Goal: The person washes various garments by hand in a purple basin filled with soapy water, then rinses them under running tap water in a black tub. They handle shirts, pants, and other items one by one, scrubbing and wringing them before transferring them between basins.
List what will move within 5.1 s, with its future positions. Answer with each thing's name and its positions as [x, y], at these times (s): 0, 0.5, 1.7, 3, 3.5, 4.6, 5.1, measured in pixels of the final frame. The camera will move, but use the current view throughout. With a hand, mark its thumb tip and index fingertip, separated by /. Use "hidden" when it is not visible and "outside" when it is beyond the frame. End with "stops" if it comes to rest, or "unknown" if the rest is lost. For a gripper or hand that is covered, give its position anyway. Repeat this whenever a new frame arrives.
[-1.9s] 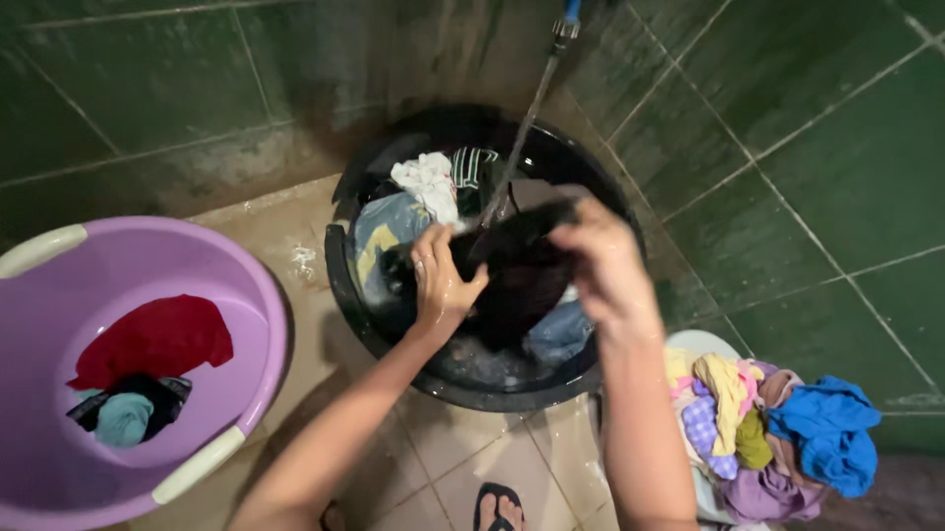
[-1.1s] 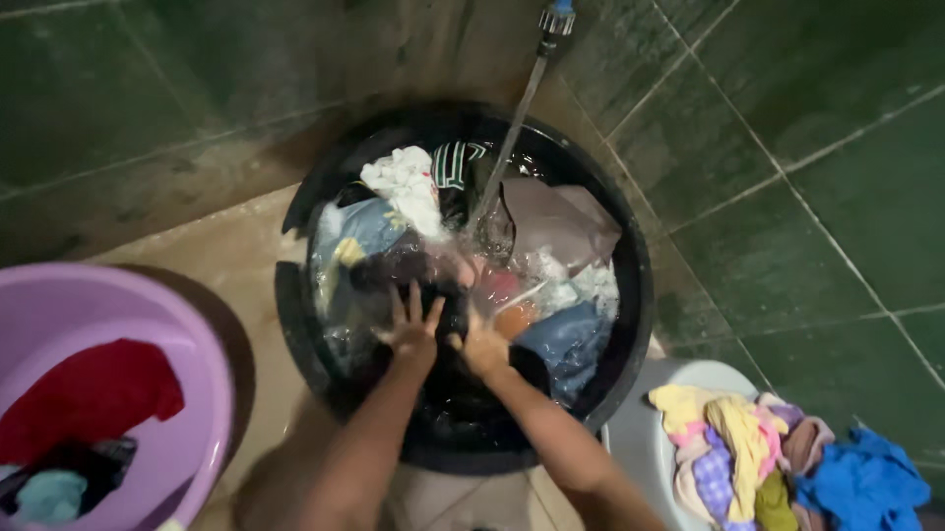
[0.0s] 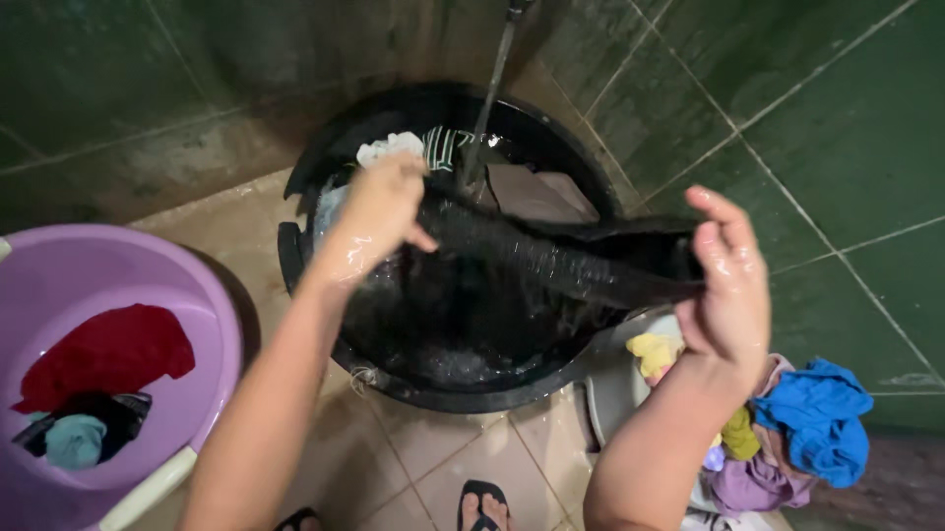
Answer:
large black garment: [509, 280] [428, 302] [486, 217] [440, 332] [189, 209] [50, 319] [50, 319]
small dark brown garment: [373, 225] [373, 225] [373, 225] [373, 225] [373, 225] [487, 243] [430, 300]
left hand: [417, 187]/[433, 169] [458, 322]/[451, 263] [457, 253]/[406, 201] [451, 287]/[453, 287] [136, 190]/[122, 167] [439, 315]/[419, 275] [439, 323]/[431, 300]
right hand: [701, 213]/[694, 183] [439, 299]/[445, 267] [571, 169]/[537, 171] [401, 427]/[403, 404] [384, 288]/[386, 255] [513, 171]/[516, 173] [445, 293]/[449, 282]

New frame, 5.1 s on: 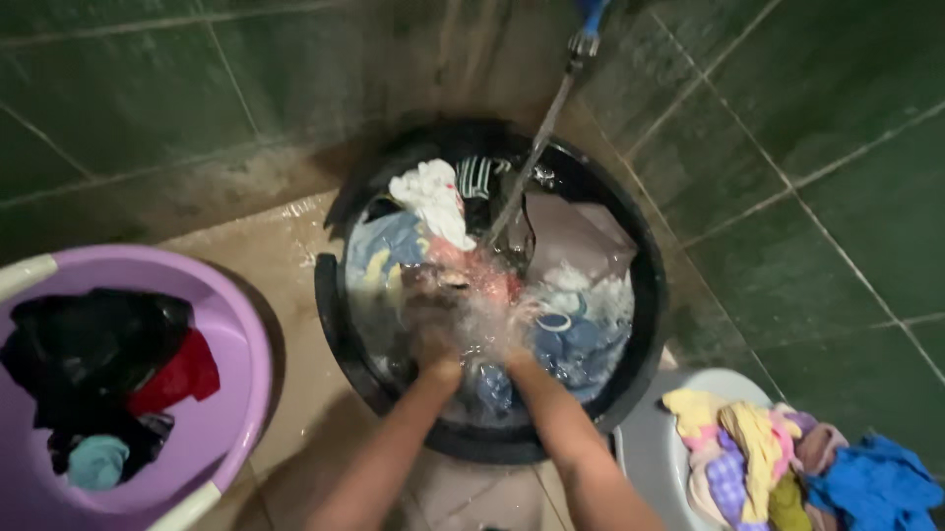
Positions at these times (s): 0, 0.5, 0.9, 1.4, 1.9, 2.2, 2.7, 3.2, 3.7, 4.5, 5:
small dark brown garment: [450, 327] [584, 313] [490, 342] [457, 330] [530, 301] [543, 315] [496, 296] [380, 286] [129, 349] [189, 438] [189, 438]
blue-gray jersey with yellow trim: [384, 263] [384, 263] [384, 263] [384, 263] [384, 263] [384, 263] [384, 263] [384, 263] [384, 263] [536, 273] [587, 307]
left hand: [457, 352]/[450, 327] [546, 256]/[549, 224] [490, 287]/[490, 271] [457, 368]/[439, 287] [528, 342]/[539, 252] [546, 360]/[567, 284] [487, 249]/[507, 254] [351, 235]/[363, 241] [142, 280]/[96, 268] [462, 289]/[455, 246] [486, 260]/[484, 240]
right hand: [466, 322]/[471, 310] [586, 286]/[590, 232] [493, 321]/[498, 301] [471, 321]/[472, 304] [586, 319]/[565, 313] [529, 301]/[515, 273] [497, 298]/[507, 305] [423, 310]/[418, 272] [388, 302]/[387, 266] [625, 216]/[613, 214] [745, 243]/[768, 215]

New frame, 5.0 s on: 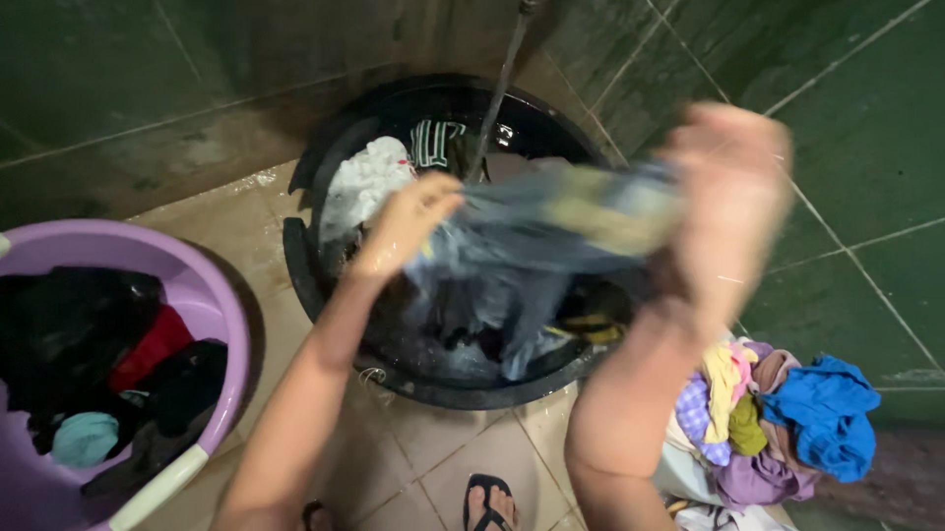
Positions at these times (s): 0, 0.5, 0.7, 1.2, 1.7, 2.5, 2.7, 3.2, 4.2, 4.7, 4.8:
blue-gray jersey with yellow trim: [539, 236] [454, 282] [453, 283] [471, 285] [469, 282] [478, 312] [478, 312] [478, 312] [470, 367] [535, 283] [551, 282]
black tub: [461, 242] [461, 242] [461, 242] [461, 242] [469, 232] [480, 229] [466, 225] [466, 231] [456, 275] [454, 293] [454, 293]
left hand: [450, 208]/[447, 190] [461, 277]/[449, 263] [483, 275]/[476, 242] [390, 141]/[377, 145] [411, 278]/[400, 276] [409, 328]/[399, 315] [406, 333]/[397, 311] [404, 351]/[391, 320] [476, 273]/[463, 267] [783, 110]/[715, 123] [819, 52]/[758, 82]
right hand: [666, 153]/[688, 127] [518, 283]/[528, 304] [501, 317]/[519, 328] [603, 276]/[600, 281] [554, 325]/[596, 303] [562, 346]/[632, 346] [556, 352]/[625, 351] [557, 350]/[621, 346] [535, 395]/[585, 381] [552, 297]/[567, 283] [586, 274]/[590, 260]

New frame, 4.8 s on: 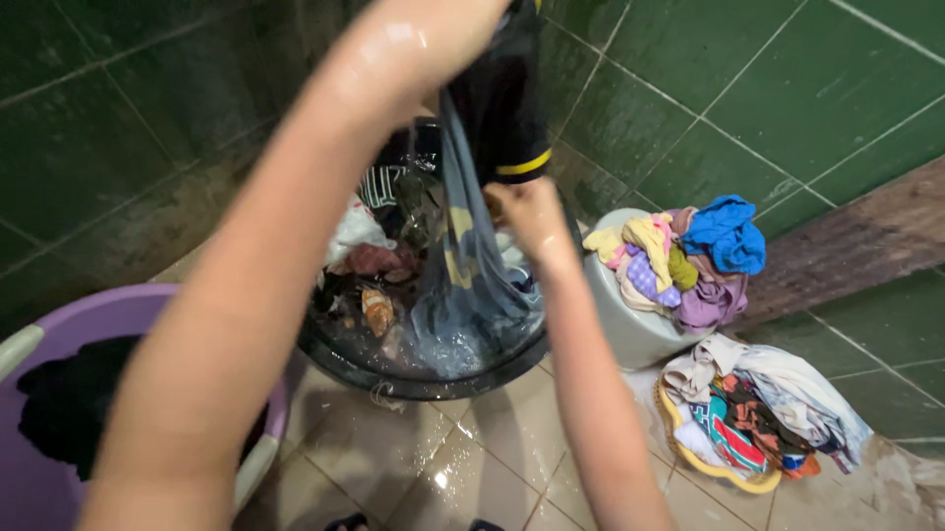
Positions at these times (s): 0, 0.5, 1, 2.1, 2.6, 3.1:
blue-gray jersey with yellow trim: [480, 207] [484, 163] [511, 261] [490, 286] [484, 324] [485, 351]
left hand: outside/[500, 19] outside [479, 273]/[489, 274] [408, 212]/[395, 214] [444, 274]/[417, 264] [431, 305]/[419, 297]
right hand: [494, 183]/[495, 176] [621, 91]/[625, 94] [549, 168]/[498, 166] [610, 254]/[591, 258] [472, 284]/[496, 265] [446, 309]/[461, 305]

